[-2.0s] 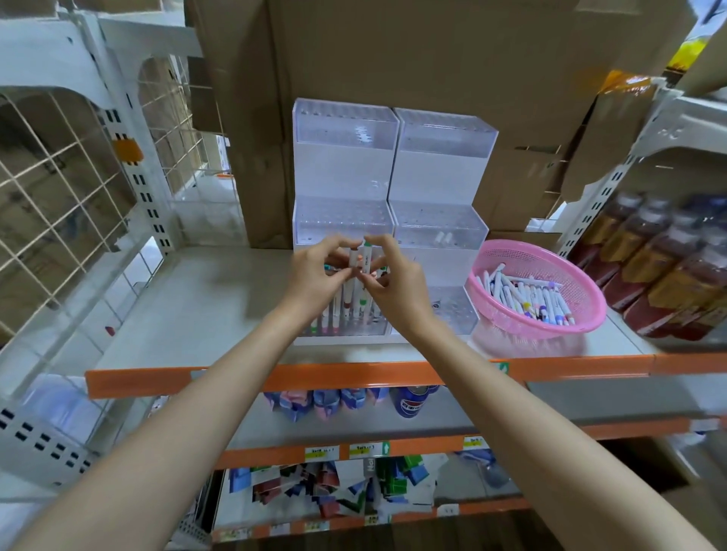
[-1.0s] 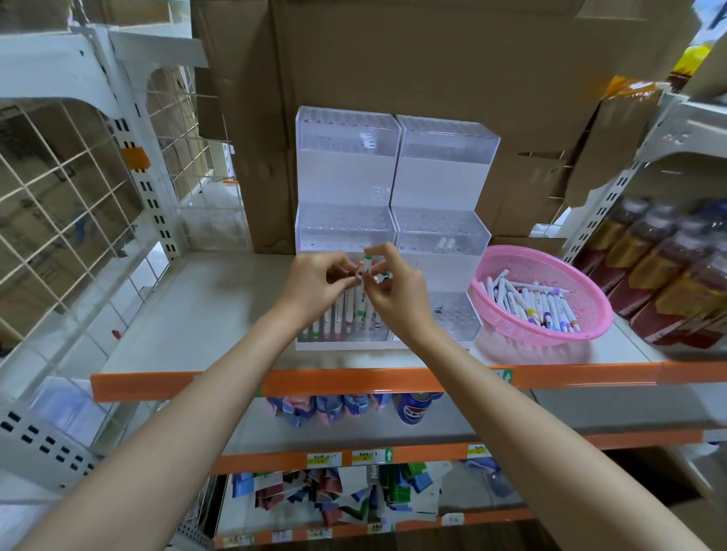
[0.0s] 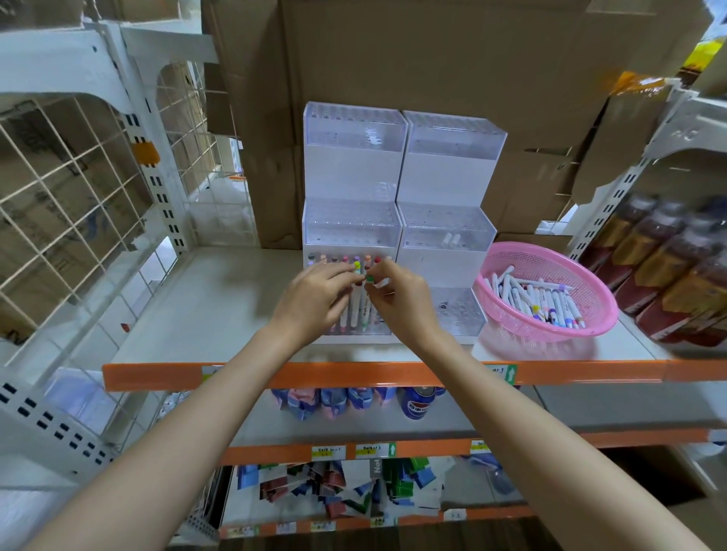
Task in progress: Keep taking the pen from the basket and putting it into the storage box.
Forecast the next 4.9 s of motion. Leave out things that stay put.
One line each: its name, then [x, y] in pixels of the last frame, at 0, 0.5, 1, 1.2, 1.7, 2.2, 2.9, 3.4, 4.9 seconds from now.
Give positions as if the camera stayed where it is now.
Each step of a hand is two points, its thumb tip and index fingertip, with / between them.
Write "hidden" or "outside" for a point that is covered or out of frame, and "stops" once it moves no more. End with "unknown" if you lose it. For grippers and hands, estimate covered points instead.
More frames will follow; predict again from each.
white marker with emerald cap: hidden hidden hidden hidden hidden hidden [523, 290] [546, 257] [388, 253]
white marker with yellow cap: hidden hidden hidden hidden hidden hidden [526, 286] [555, 261] [402, 257]
left hand: [343, 292]/[358, 275] [342, 295]/[356, 276] [366, 280]/[370, 265] [421, 289]/[419, 272] [530, 292]/[524, 289] [513, 292]/[509, 295] [521, 300]/[512, 289] [545, 268]/[546, 232] [389, 268]/[394, 228]
right hand: [369, 284]/[373, 279] [368, 288]/[371, 283] [382, 295]/[387, 270] [436, 282]/[433, 269] [557, 296]/[558, 294] [535, 294]/[534, 299] [532, 294]/[531, 297] [548, 275]/[548, 246] [394, 272]/[408, 236]

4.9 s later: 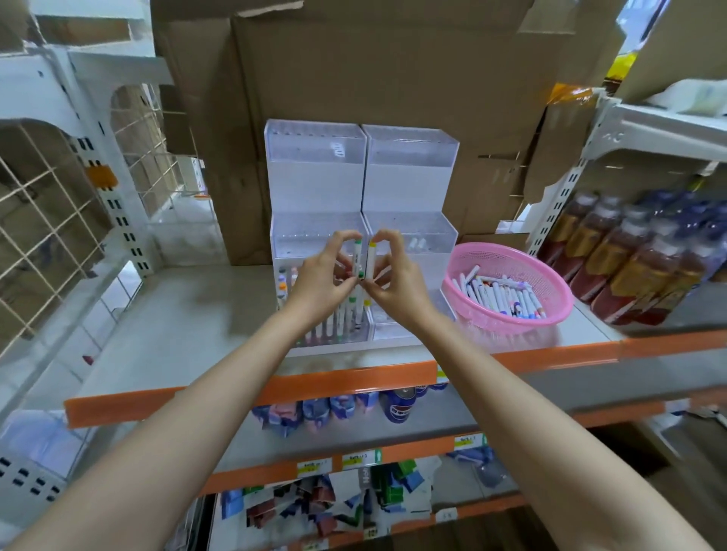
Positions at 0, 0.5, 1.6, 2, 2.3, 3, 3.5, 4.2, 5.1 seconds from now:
white marker with emerald cap: [357, 261] [356, 274] [354, 299] [353, 310] stops
white marker with yellow cap: [370, 264] [368, 272] [369, 281] [366, 289] [365, 292] [362, 306] stops
left hand: [358, 276]/[360, 237] [357, 285]/[355, 261] [351, 304]/[351, 291] [349, 292]/[350, 282] [341, 303]/[348, 281] [335, 307]/[349, 284] [358, 292]/[359, 270] [496, 290]/[497, 267] [493, 288]/[485, 286]
right hand: [364, 280]/[375, 244] [363, 283]/[372, 252] [364, 288]/[373, 263] [360, 290]/[368, 268] [360, 290]/[369, 270] [363, 300]/[364, 285] [375, 284]/[379, 275] [504, 292]/[500, 275] [499, 282]/[493, 285]

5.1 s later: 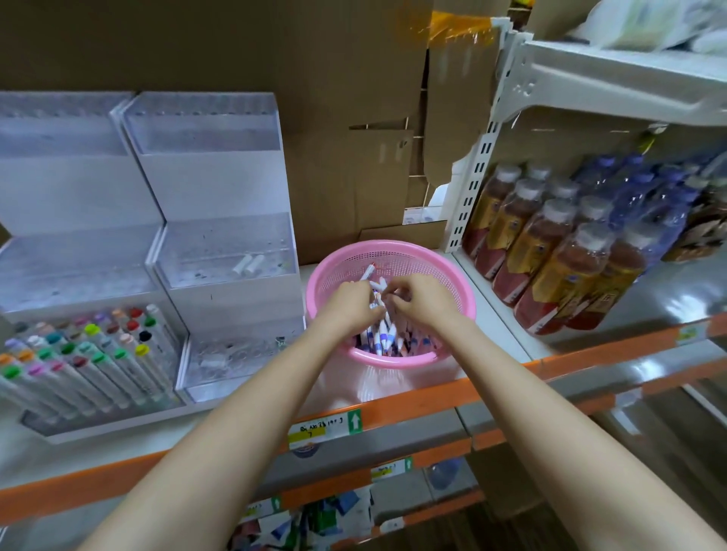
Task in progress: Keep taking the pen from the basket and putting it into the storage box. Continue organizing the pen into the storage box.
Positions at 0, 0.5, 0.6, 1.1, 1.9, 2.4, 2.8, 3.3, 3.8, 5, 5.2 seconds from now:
white marker with slate blue cap: [374, 301] [377, 302] [375, 304] [379, 301] [333, 270] [126, 271] outside outside outside [13, 208] [19, 213]
white marker with lilac cap: [384, 295] [392, 302] [392, 299] [396, 296] [352, 267] [168, 286] [42, 237] outside [6, 171] [16, 191] [17, 192]
left hand: [380, 306]/[373, 302] [387, 326]/[374, 311] [386, 328]/[369, 316] [381, 325]/[375, 320] [341, 280]/[340, 230] [116, 280]/[85, 222] outside outside outside outside outside
right hand: [390, 295]/[385, 299] [396, 315]/[403, 305] [397, 317]/[406, 308] [391, 313]/[405, 309] [353, 289]/[346, 233] [153, 298]/[131, 232] [16, 254]/outside outside outside outside [8, 193]/outside

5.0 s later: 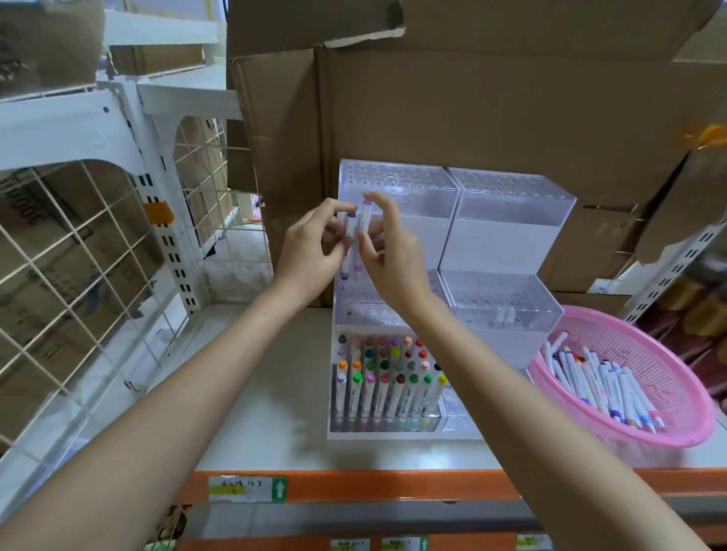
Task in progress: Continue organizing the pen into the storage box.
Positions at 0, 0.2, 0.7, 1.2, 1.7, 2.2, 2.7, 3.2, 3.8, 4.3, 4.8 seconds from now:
white marker with slate blue cap: [348, 244] [347, 248] [345, 257] stops
white marker with lilac cap: [362, 234] [363, 235] [360, 239] [358, 247] [356, 260] stops
left hand: [349, 237]/[354, 211] [348, 244]/[350, 222] [343, 244]/[348, 229] [334, 248]/[346, 223] [331, 250]/[347, 217] [363, 279]/[371, 230] [514, 343]/[519, 302] [615, 379]/[617, 356] [582, 381]/[580, 383] [589, 390]/[589, 375] [596, 390]/[597, 383]
right hand: [361, 231]/[367, 195] [363, 236]/[367, 195] [359, 241]/[364, 200] [357, 242]/[357, 214] [361, 232]/[360, 228] [388, 275]/[391, 231] [524, 329]/[531, 285] [627, 376]/[625, 343] [616, 389]/[611, 380] [625, 389]/[622, 360] [619, 390]/[617, 359]

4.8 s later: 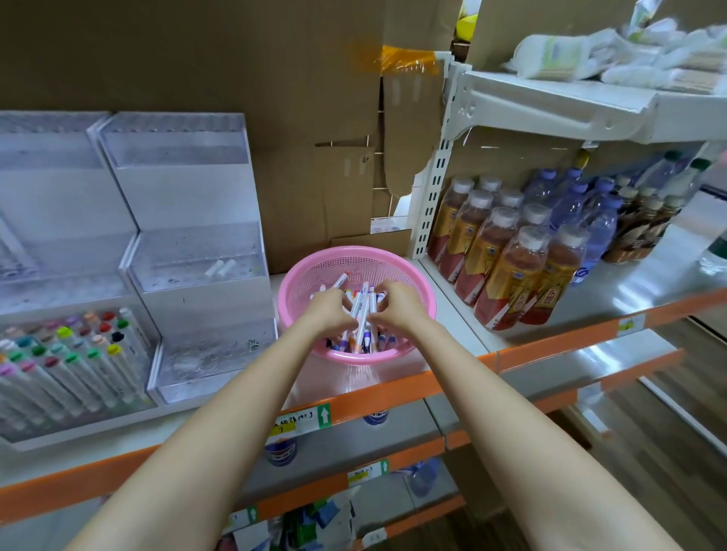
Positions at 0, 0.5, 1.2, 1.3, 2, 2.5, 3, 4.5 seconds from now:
white marker with purple cap: [354, 306] [342, 268] [125, 228] [76, 229] outside outside [8, 201] [23, 229]
white marker with tan cap: [371, 306] [362, 287] [186, 229] [143, 229] outside [7, 181] [22, 186] [26, 194]
left hand: [349, 323]/[352, 316] [345, 279]/[345, 240] [127, 226]/[101, 159] [76, 227]/[46, 159] outside outside outside outside
right hand: [372, 318]/[375, 290] [357, 287]/[358, 252] [179, 229]/[168, 184] [134, 226]/[121, 181] outside outside [5, 180]/outside [13, 192]/outside

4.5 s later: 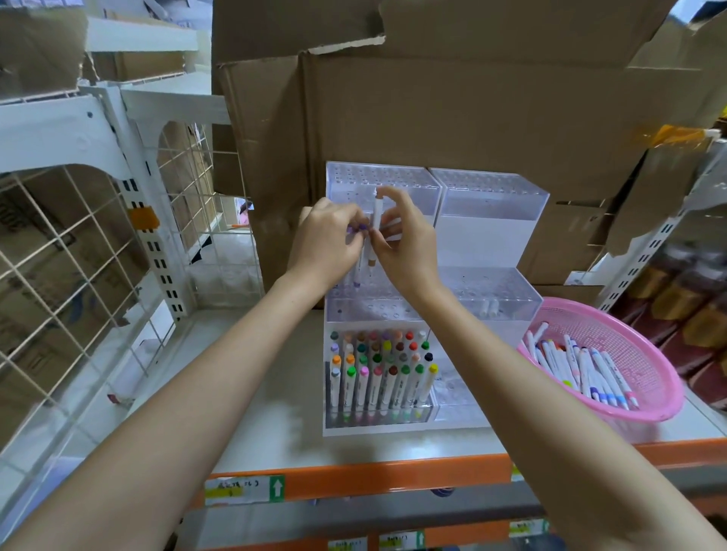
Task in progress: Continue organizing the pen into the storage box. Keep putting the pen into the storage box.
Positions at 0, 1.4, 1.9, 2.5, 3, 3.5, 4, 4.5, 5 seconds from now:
white marker with tan cap: [375, 229] [370, 253] stops
left hand: [360, 226]/[363, 224] [337, 256]/[354, 225] [339, 257]/[355, 221] [363, 270]/[367, 221] [518, 332]/[502, 298] [600, 370]/[598, 341] [563, 368]/[541, 352] [547, 362]/[548, 360] [561, 359]/[558, 351]
right hand: [371, 228]/[378, 191] [370, 236]/[374, 225] [370, 242]/[375, 231] [381, 264]/[385, 215] [511, 325]/[513, 278] [611, 374]/[610, 332] [582, 368]/[583, 355] [614, 372]/[611, 369] [599, 373]/[592, 352]

